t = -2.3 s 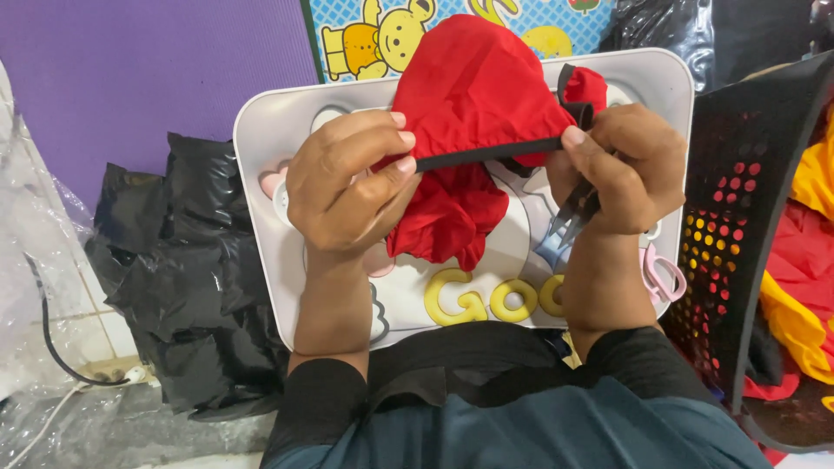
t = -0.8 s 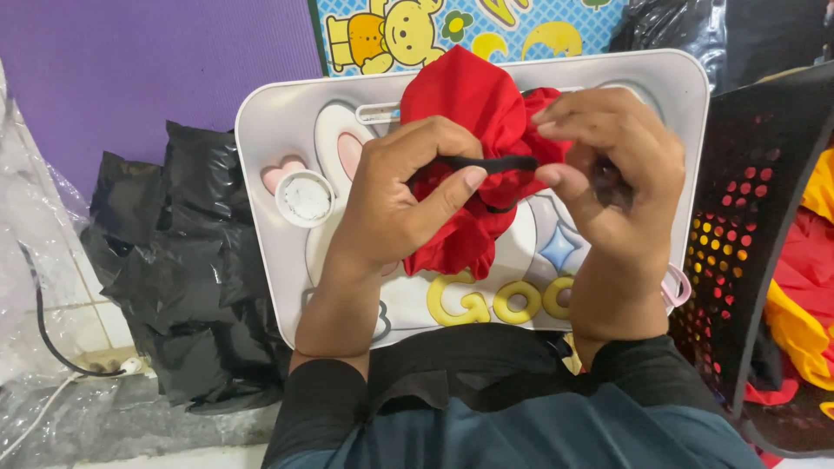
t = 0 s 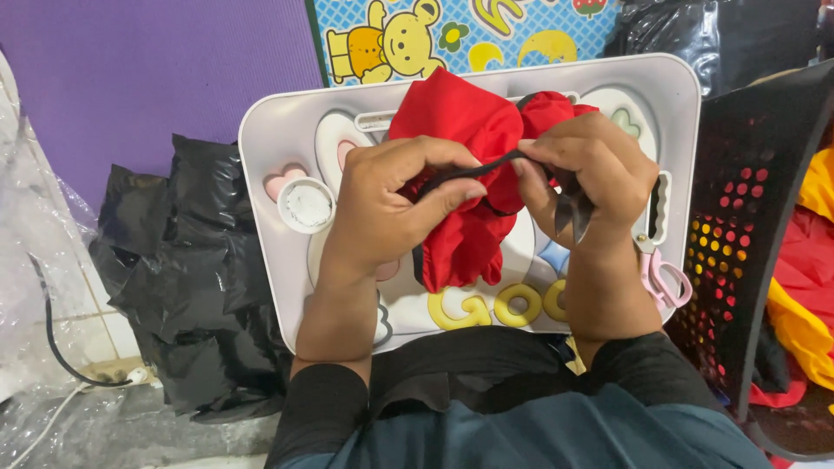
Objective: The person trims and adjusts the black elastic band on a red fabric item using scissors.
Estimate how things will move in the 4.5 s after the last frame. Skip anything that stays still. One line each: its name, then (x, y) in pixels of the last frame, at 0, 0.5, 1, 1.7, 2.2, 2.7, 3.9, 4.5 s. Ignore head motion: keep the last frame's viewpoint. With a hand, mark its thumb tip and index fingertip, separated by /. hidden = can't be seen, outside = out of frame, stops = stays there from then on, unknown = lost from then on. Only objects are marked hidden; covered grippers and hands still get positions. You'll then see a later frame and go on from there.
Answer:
red fabric cover with black elastic trim: (469, 156) (472, 153) (472, 149) (467, 183) (472, 182) (474, 173) (479, 177) (482, 161)
black thread snips: (573, 206) (555, 231) (564, 235) (611, 164) (584, 172) (587, 195) (611, 169) (562, 233)
left hand: (476, 193)/(474, 167) (456, 151)/(451, 166) (446, 156)/(434, 181) (422, 157)/(436, 167) (470, 162)/(482, 159) (453, 152)/(450, 136) (452, 182)/(452, 182) (456, 157)/(451, 169)
right hand: (514, 156)/(527, 150) (521, 157)/(540, 171) (526, 158)/(553, 175) (544, 159)/(541, 162) (517, 154)/(516, 132) (522, 155)/(530, 144) (539, 173)/(539, 171) (521, 153)/(542, 168)

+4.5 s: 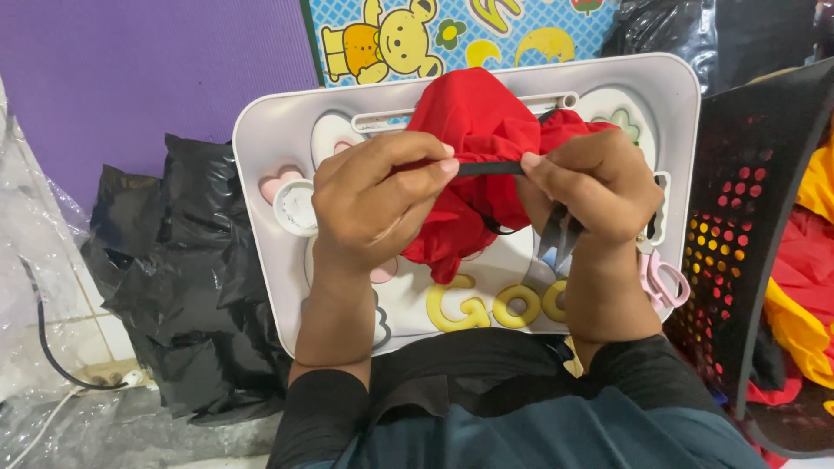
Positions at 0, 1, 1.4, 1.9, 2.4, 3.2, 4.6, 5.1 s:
red fabric cover with black elastic trim: (480, 163) (475, 172) (470, 175) (484, 149) (476, 170) (473, 167) (466, 176) (467, 181)
black thread snips: (560, 234) (630, 168) (638, 158) (602, 215) (612, 172) (638, 157) (550, 144) (484, 159)
left hand: (453, 160)/(448, 172) (432, 162)/(439, 174) (411, 159)/(422, 174) (490, 195)/(494, 191) (439, 164)/(433, 169) (406, 162)/(398, 173) (429, 160)/(441, 155) (439, 168)/(453, 157)
right hand: (519, 153)/(541, 169) (547, 166)/(546, 163) (561, 164)/(555, 158) (509, 195)/(538, 145) (538, 167)/(528, 163) (567, 151)/(558, 150) (532, 154)/(536, 104) (478, 175)/(480, 128)

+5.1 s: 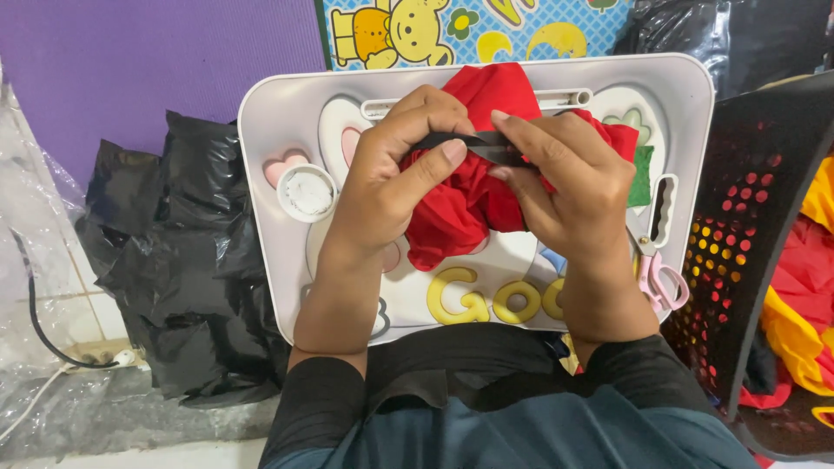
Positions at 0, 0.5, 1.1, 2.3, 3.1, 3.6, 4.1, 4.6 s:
red fabric cover with black elastic trim: (485, 169) (495, 133) (499, 120) (476, 130) (487, 124) (497, 128) stops
black thread snips: (502, 149) (561, 184) (594, 216) (617, 137) (542, 213) (583, 204) (602, 205) (590, 217)
left hand: (457, 155)/(472, 144) (491, 175)/(504, 164) (411, 143)/(401, 160) (420, 150)/(427, 170) (481, 199)/(477, 191) (442, 141)/(432, 167) (422, 143)/(413, 177) (461, 156)/(445, 170)
right hand: (494, 165)/(500, 116) (503, 174)/(523, 151) (602, 134)/(604, 167) (559, 142)/(554, 130) (488, 179)/(505, 158) (563, 139)/(580, 159) (584, 141)/(603, 161) (578, 151)/(599, 166)

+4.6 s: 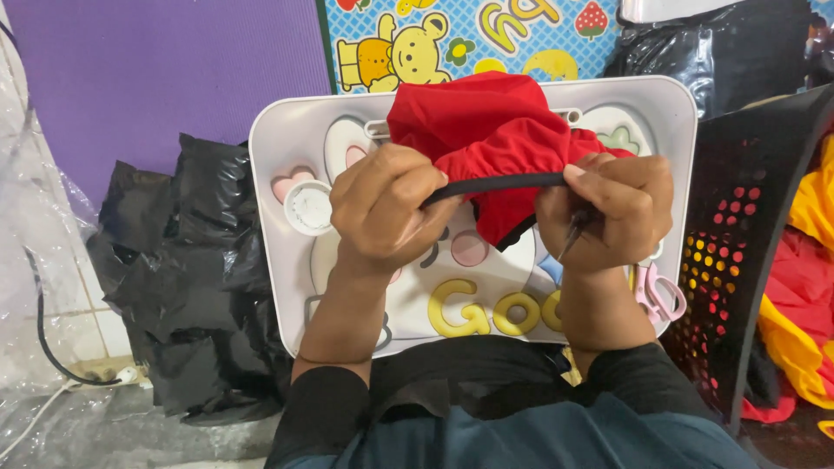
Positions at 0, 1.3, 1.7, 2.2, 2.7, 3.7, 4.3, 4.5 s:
red fabric cover with black elastic trim: (485, 143) (494, 145) (472, 151) (475, 147) (473, 161) (481, 165) (478, 166) (479, 148)
black thread snips: (576, 227) (591, 204) (564, 205) (593, 191) (647, 153) (610, 149) (570, 156) (567, 210)
left hand: (455, 170)/(439, 183) (439, 164)/(414, 170) (438, 222)/(398, 221) (443, 204)/(451, 189) (364, 172)/(380, 171) (431, 161)/(455, 154) (453, 169)/(473, 162) (476, 195)/(492, 178)
right hand: (563, 166)/(581, 179) (563, 163)/(581, 161) (537, 174)/(552, 167) (549, 168)/(555, 156) (593, 157)/(589, 155) (584, 153)/(616, 109) (548, 163)/(584, 137) (519, 196)/(572, 165)

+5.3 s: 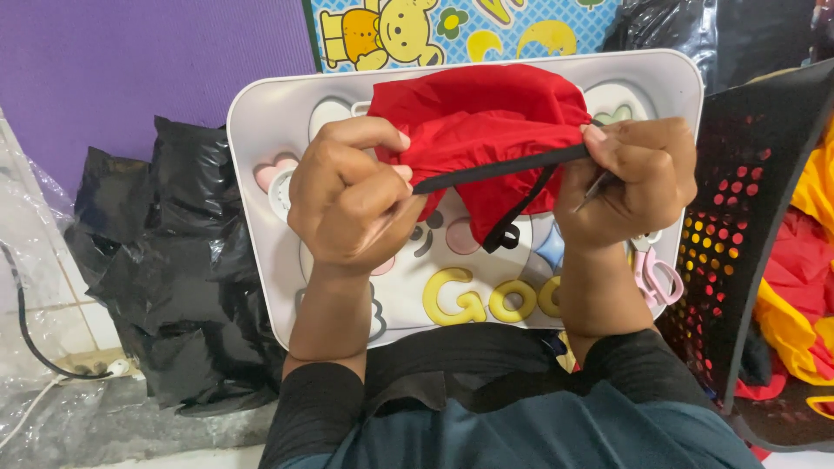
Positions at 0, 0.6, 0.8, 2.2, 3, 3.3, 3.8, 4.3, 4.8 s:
red fabric cover with black elastic trim: (485, 141) (482, 141) (479, 143) (469, 152) (475, 128) (475, 123) (474, 130) (448, 114) (414, 144)
black thread snips: (596, 185) (607, 179) (591, 187) (656, 108) (528, 220) (521, 211) (552, 191) (585, 171) (560, 197)
left hand: (429, 157)/(402, 187) (423, 161)/(408, 192) (444, 158)/(441, 172) (374, 174)/(392, 171) (474, 194)/(473, 182) (447, 157)/(457, 154) (392, 147)/(396, 199) (325, 161)/(314, 204) (360, 149)/(345, 183)
right hand: (585, 127)/(594, 150) (577, 121)/(597, 148) (558, 136)/(575, 153) (597, 115)/(588, 118) (495, 173)/(510, 163) (514, 138)/(533, 153) (541, 134)/(582, 157) (568, 125)/(611, 139) (519, 149)/(554, 151)

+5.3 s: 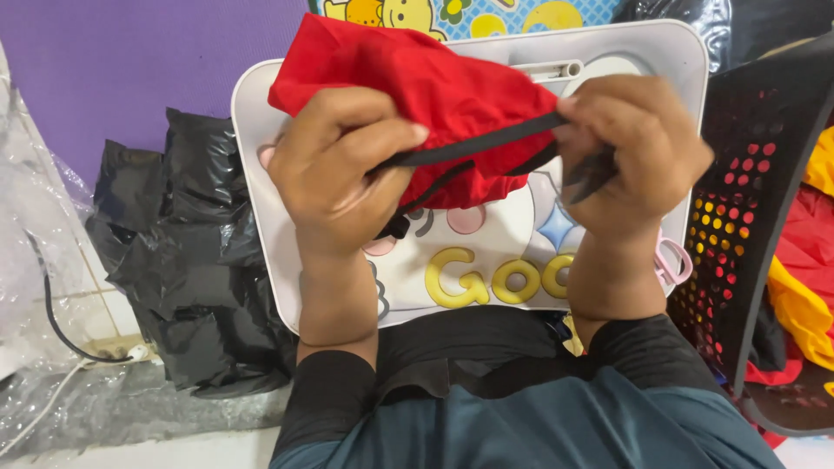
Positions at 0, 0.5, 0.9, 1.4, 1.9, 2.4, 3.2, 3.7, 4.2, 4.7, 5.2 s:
red fabric cover with black elastic trim: (437, 115) (464, 135) (461, 134) (470, 107) (469, 112) (463, 113) (453, 130) (457, 136) (465, 103) (473, 100) (461, 104)
black thread snips: (590, 175) (726, 116) (633, 136) (543, 198) (575, 189) (614, 184) (646, 132) (619, 128) (535, 202) (559, 198) (591, 195)
left hand: (422, 141)/(419, 133) (384, 143)/(385, 159) (425, 149)/(432, 134) (488, 155)/(503, 135) (428, 146)/(420, 173) (416, 139)/(378, 190) (421, 138)/(423, 147) (430, 157)/(436, 157) (483, 167)/(497, 159) (423, 130)/(418, 162) (411, 124)/(397, 177)
right hand: (550, 110)/(571, 109) (658, 97)/(659, 84) (570, 111)/(571, 102) (514, 142)/(531, 142) (573, 108)/(587, 132) (598, 99)/(621, 132) (587, 106)/(590, 97) (562, 121)/(565, 114) (505, 147)/(514, 141) (544, 124)/(570, 142) (573, 126)/(613, 152)

